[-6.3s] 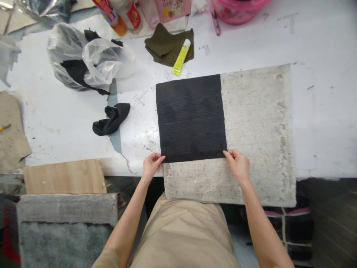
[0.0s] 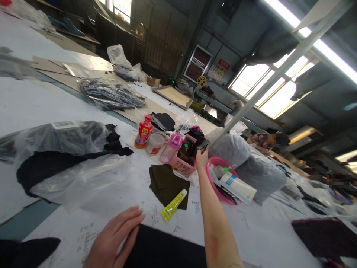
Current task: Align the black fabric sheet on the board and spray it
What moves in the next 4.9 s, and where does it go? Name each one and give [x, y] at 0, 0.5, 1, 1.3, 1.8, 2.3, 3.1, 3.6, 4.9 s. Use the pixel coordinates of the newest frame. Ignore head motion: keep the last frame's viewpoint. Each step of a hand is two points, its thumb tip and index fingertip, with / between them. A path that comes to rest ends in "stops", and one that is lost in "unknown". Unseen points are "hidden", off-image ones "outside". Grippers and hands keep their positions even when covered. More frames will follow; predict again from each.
black and gray folded fabric strip: [203, 144] [195, 146] [196, 144] [215, 150] [263, 218] outside hidden hidden hidden
right hand: [199, 151]/[201, 149] [193, 152]/[195, 152] [193, 146]/[194, 148] [218, 149]/[220, 147] [270, 223]/[277, 218] outside unknown

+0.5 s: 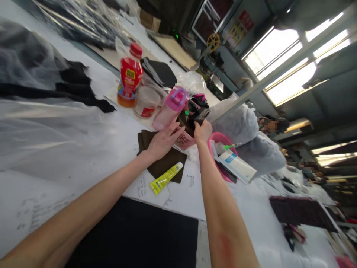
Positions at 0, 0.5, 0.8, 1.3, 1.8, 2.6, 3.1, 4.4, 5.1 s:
black and gray folded fabric strip: [201, 115] [204, 111] [227, 121] [286, 206] outside hidden hidden hidden hidden
left hand: [173, 138]/[184, 128] [172, 139]/[187, 130] [172, 140]/[187, 132] [189, 142]/[194, 138] outside/[252, 262] unknown
right hand: [197, 122]/[199, 122] [200, 114]/[200, 117] [234, 119]/[235, 119] [296, 213]/[310, 209] outside unknown

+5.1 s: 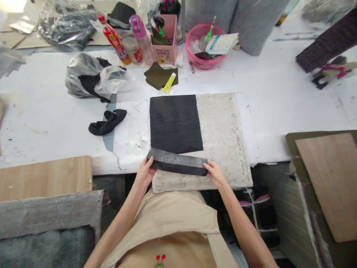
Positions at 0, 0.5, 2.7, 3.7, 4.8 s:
black and gray folded fabric strip: [177, 162] [178, 160] [130, 150] [120, 144] [120, 137]
left hand: [155, 157]/[154, 153] [156, 163]/[154, 162] [118, 166]/[118, 167] [101, 156]/[102, 156] [105, 131]/[100, 124]
right hand: [203, 164]/[204, 165] [204, 154]/[205, 157] [126, 154]/[130, 153] [133, 146]/[133, 146] [132, 139]/[131, 139]

